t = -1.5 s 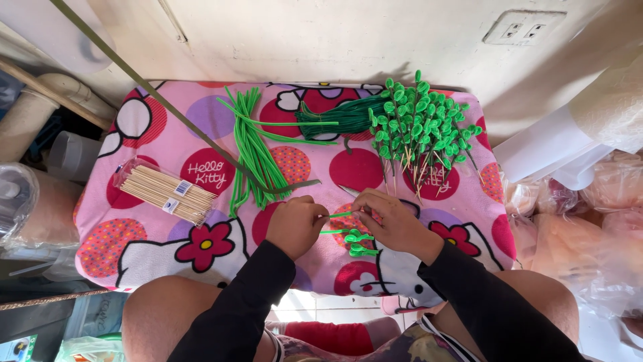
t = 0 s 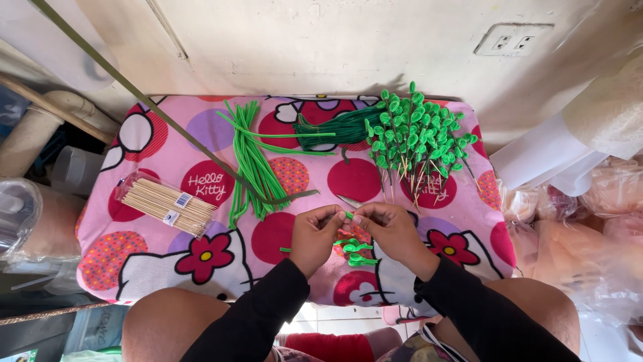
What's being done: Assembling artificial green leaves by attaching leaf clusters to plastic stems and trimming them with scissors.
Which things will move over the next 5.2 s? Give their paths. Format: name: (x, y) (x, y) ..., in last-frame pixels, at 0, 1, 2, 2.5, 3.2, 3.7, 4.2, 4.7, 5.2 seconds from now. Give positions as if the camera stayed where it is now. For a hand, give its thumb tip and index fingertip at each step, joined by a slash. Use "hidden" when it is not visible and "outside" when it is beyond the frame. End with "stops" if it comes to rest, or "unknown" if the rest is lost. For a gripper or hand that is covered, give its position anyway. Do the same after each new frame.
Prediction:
green pipe cleaner leaf piece: (349, 215) (357, 242) (357, 236) (361, 234) (349, 215) (356, 217) (353, 237) (357, 252) (364, 235)
left hand: (345, 214)/(349, 215) (352, 242)/(356, 243) (351, 235)/(355, 236) (357, 231)/(360, 224) (350, 239)/(354, 239) (353, 243)/(354, 244) (349, 239)/(352, 238) (349, 235)/(350, 238) (349, 244)/(348, 245)
right hand: (353, 218)/(350, 217) (368, 243)/(367, 243) (364, 237)/(362, 240) (366, 237)/(364, 238) (360, 225)/(355, 226) (359, 232)/(356, 233) (355, 239)/(352, 237) (357, 234)/(356, 244) (360, 241)/(350, 239)

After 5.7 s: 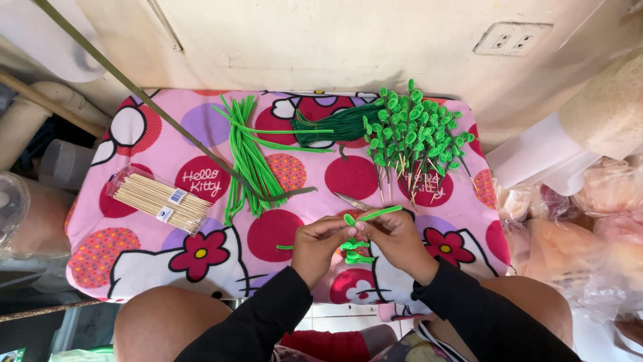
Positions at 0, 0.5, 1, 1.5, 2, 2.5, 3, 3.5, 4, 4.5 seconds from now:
green pipe cleaner leaf piece: (360, 217) (364, 222) (358, 218) (355, 222) (355, 214) (355, 218) (349, 233) (348, 215) (346, 226) (348, 232)
left hand: (359, 232)/(356, 222) (362, 233)/(363, 231) (348, 234)/(351, 236) (341, 234)/(339, 242) (358, 219)/(358, 207) (351, 226)/(351, 227) (338, 238)/(340, 237) (351, 221)/(351, 215) (341, 231)/(345, 230) (346, 239)/(350, 235)

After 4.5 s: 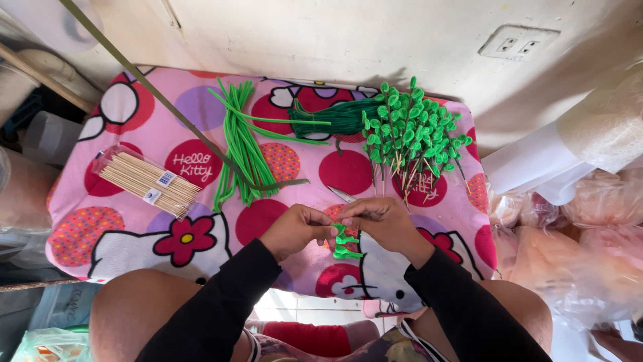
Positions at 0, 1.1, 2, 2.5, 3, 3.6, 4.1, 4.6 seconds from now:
green pipe cleaner leaf piece: (339, 227) (334, 221) (334, 217) (338, 248) stops
green pipe cleaner leaf piece: (272, 239) (272, 239) (272, 239) (323, 234) (319, 222) (334, 217) (331, 205) (343, 218)
left hand: (336, 234)/(341, 231) (331, 226)/(335, 225) (331, 220)/(338, 213) (319, 237)/(322, 225) (305, 218)/(312, 214) (331, 220)/(337, 220) (326, 203)/(331, 202) (336, 218)/(337, 214)
right hand: (341, 223)/(339, 217) (346, 227)/(341, 215) (343, 220)/(347, 236) (348, 253)/(354, 248) (330, 229)/(327, 224) (342, 216)/(344, 215) (337, 213)/(335, 208) (345, 220)/(341, 218)

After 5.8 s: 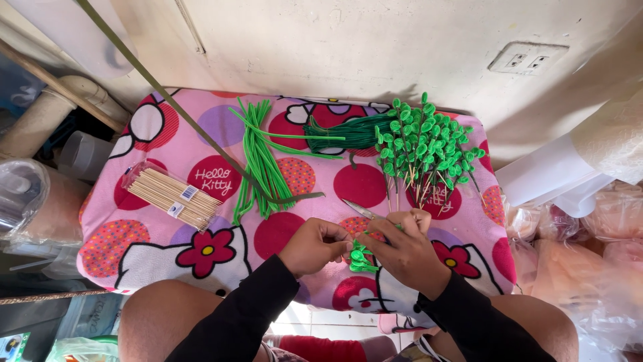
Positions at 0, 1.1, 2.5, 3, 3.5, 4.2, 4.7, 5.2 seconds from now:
green pipe cleaner leaf piece: (357, 242) (367, 231) (362, 231) (364, 222) (360, 220) (362, 219) (354, 235) (355, 237)
left hand: (351, 247)/(355, 247) (350, 247)/(352, 248) (349, 257)/(352, 250) (370, 234)/(368, 217) (355, 227)/(355, 225) (353, 229)/(355, 221) (351, 242)/(353, 241) (357, 248)/(359, 245)
right hand: (371, 237)/(363, 239) (359, 245)/(364, 252) (361, 247)/(365, 246) (365, 226)/(364, 226) (359, 227)/(357, 226) (359, 222)/(359, 229) (358, 233)/(353, 234) (365, 242)/(356, 234)

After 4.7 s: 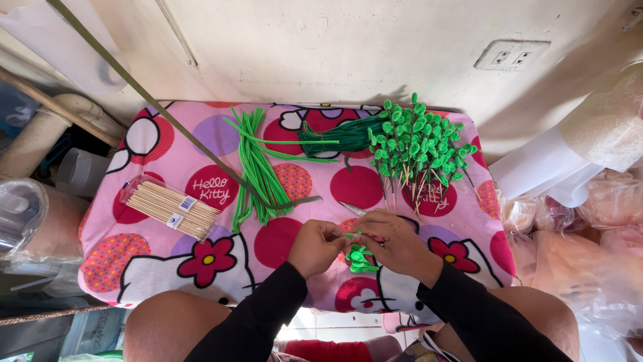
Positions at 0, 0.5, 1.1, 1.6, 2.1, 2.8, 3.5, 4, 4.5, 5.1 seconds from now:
green pipe cleaner leaf piece: (352, 236) (352, 238) (353, 247) (350, 241) (347, 229) (355, 250) stops
left hand: (349, 243)/(351, 242) (354, 248)/(356, 246) (351, 253)/(353, 250) (341, 244)/(346, 244) (340, 240)/(343, 238) (347, 252)/(350, 250) (297, 215)/(301, 204) (275, 206)/(284, 206) (211, 209)/(217, 204) (216, 205)/(222, 203)
right hand: (354, 234)/(350, 234) (361, 242)/(353, 235) (360, 247)/(354, 242) (354, 250)/(348, 237) (349, 237)/(349, 234) (360, 248)/(368, 262) (382, 237)/(384, 223) (380, 242)/(384, 226) stops

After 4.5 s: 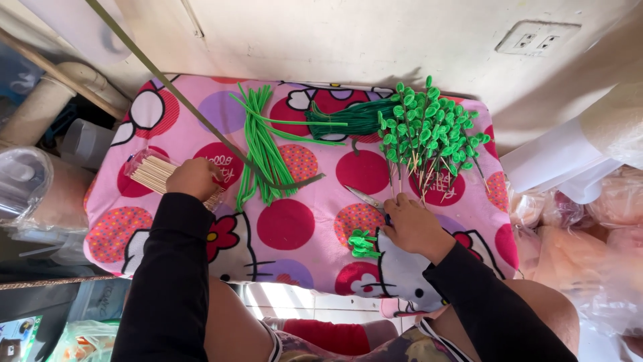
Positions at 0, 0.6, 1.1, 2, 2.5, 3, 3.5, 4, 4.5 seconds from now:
green pipe cleaner leaf piece: (363, 234) (363, 234) (363, 234) (363, 234) (361, 236) (359, 239) (364, 214) (363, 213) (363, 218)
wooden skewer: hidden hidden (236, 171) (378, 219) (357, 222) (313, 191) (335, 218) (339, 216) (342, 217)
left hand: (217, 186)/(223, 181) (221, 182)/(228, 181) (250, 170)/(250, 167) (321, 222)/(334, 224) (358, 229)/(364, 217) (312, 191)/(326, 190) (362, 224)/(360, 217) (364, 223)/(364, 220) (365, 230)/(366, 228)
right hand: (383, 228)/(388, 210) (387, 230)/(389, 214) (378, 227)/(383, 210) (389, 215)/(390, 215) (344, 246)/(345, 248) (359, 242)/(354, 238) (362, 219)/(359, 211) (357, 217)/(355, 215) (364, 225)/(363, 224)

